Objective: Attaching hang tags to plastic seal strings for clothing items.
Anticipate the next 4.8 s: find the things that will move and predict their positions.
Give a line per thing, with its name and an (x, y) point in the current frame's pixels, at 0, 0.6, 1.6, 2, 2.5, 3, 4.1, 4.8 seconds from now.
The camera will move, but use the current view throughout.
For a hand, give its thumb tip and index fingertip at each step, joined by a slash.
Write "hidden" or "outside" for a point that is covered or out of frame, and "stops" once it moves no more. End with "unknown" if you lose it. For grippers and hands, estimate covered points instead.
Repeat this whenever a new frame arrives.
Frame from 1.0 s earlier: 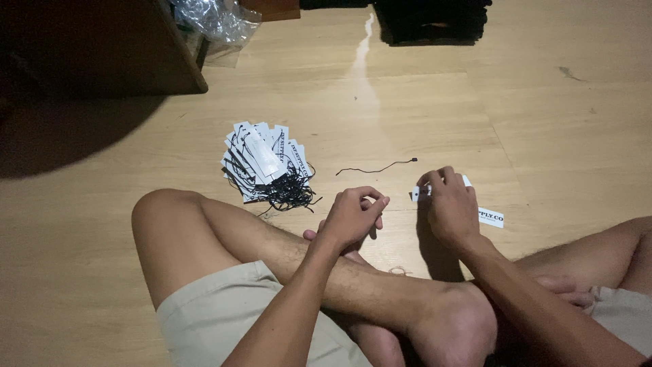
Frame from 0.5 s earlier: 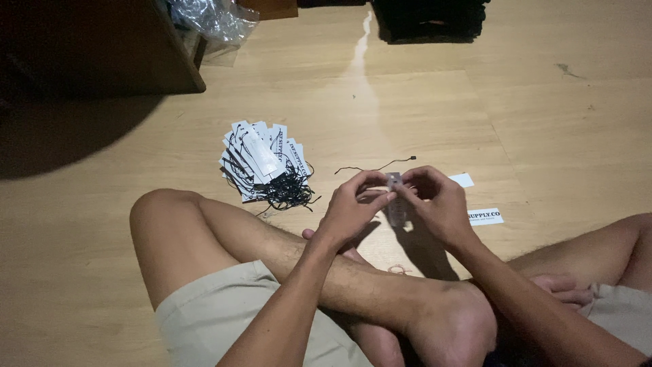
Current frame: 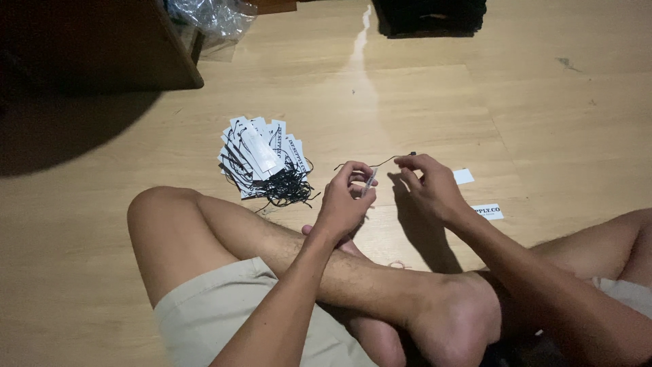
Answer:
black seal string: (377, 165) (377, 165) (376, 166) (376, 171) (373, 177) (381, 195) (374, 195) (378, 200)
left hand: (375, 192)/(370, 175) (367, 183)/(367, 175) (366, 184)/(356, 184) (366, 186)/(355, 184) (367, 186)/(358, 185) (379, 196)/(362, 189) (380, 198)/(366, 191) (365, 179)/(354, 181)
right hand: (402, 170)/(398, 163) (400, 183)/(401, 185) (400, 177)/(397, 163) (412, 184)/(403, 177) (395, 192)/(404, 198) (386, 193)/(390, 182) (381, 195)/(375, 188) (385, 202)/(387, 199)

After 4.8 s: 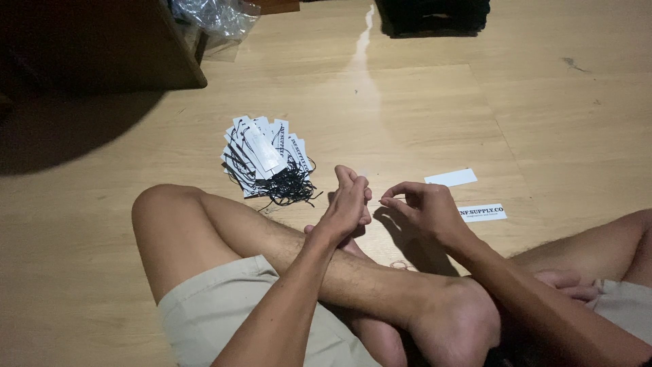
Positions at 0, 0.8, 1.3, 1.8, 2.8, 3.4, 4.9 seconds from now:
white printed hang tag: hidden (374, 195) (368, 211) (385, 219) (402, 212) (404, 201) (393, 191)
black seal string: (379, 201) (385, 196) (386, 195) (382, 196) (367, 177) (379, 185) (391, 183)
left hand: (366, 179)/(356, 182) (379, 193)/(383, 188) (375, 188)/(382, 193) (378, 197)/(378, 198) (321, 167)/(322, 165) (343, 174)/(350, 171) (385, 200)/(382, 199)
right hand: (387, 203)/(388, 200) (388, 194)/(395, 190) (389, 197)/(395, 194) (390, 195)/(385, 196) (406, 191)/(409, 188) (415, 183)/(413, 183) (412, 179)/(406, 179)

